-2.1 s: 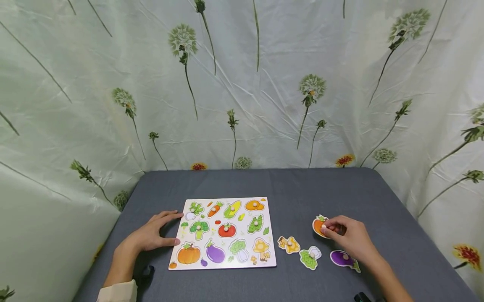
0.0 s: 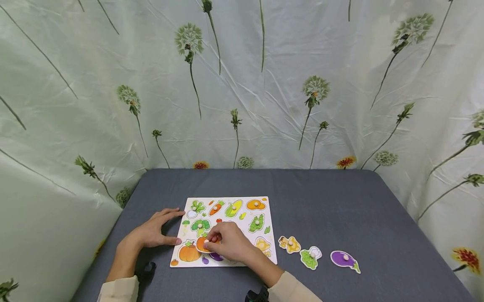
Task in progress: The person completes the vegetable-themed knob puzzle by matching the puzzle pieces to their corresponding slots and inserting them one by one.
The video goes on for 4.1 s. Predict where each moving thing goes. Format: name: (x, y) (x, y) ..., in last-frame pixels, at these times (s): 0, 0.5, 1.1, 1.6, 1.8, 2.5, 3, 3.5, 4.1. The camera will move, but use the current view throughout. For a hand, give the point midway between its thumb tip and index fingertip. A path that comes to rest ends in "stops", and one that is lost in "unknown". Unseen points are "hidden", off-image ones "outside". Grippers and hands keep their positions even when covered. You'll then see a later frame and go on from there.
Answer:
orange pumpkin puzzle piece: (205, 244) (198, 251) (190, 253) stops
right hand: (203, 248) (195, 253) (186, 254) (184, 255) (184, 255) (192, 250) (215, 242) (243, 238) (281, 240)

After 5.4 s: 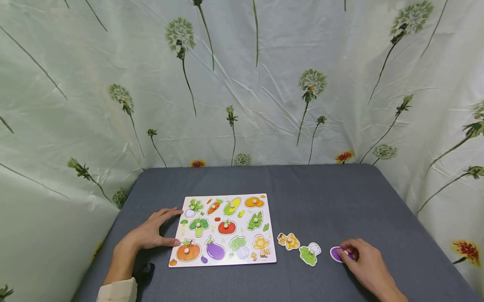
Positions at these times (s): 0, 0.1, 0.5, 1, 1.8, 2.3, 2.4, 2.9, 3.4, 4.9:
purple eggplant puzzle piece: (343, 255) (343, 255) (342, 255) (342, 254) (334, 241) (309, 228) (303, 227) (274, 230) (255, 236) (215, 249)
right hand: (338, 254) (340, 254) (344, 256) (338, 252) (332, 242) (307, 232) (301, 231) (270, 234) (250, 238) (208, 252)

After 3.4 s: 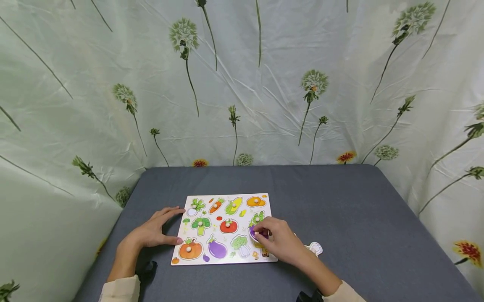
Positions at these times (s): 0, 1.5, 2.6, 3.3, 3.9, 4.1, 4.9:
purple eggplant puzzle piece: (257, 235) (217, 247) stops
right hand: (252, 237) (210, 250) (206, 253) (208, 251) (232, 237) (241, 234) (278, 237)

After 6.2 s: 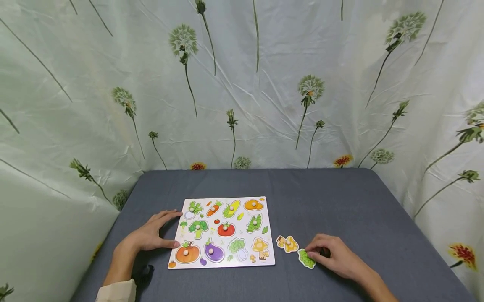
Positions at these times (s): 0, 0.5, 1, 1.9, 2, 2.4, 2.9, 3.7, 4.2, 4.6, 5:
green and white cabbage puzzle piece: (309, 257) (308, 257) (307, 253) (286, 242) (284, 242) (273, 244) (262, 244) (244, 247) (238, 250) stops
right hand: (306, 255) (308, 257) (306, 257) (285, 247) (283, 247) (272, 248) (260, 248) (241, 252) (234, 255) stops

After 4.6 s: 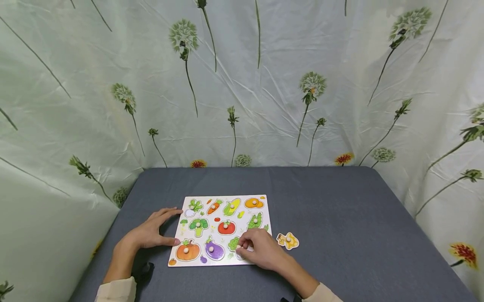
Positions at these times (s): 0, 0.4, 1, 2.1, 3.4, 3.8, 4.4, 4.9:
right hand: (235, 253) (236, 253) (236, 252) (260, 241) (287, 244) (286, 244) (285, 239) (285, 237)

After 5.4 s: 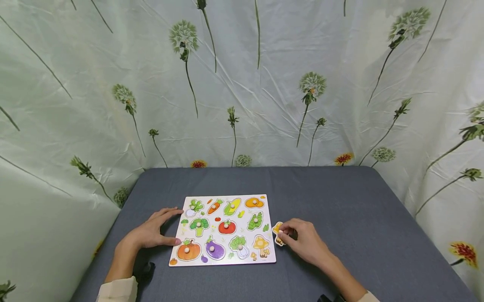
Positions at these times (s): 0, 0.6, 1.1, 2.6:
yellow mushroom puzzle piece: (281, 233) (269, 237) (261, 245) (261, 246)
right hand: (277, 236) (265, 241) (257, 247) (257, 250)

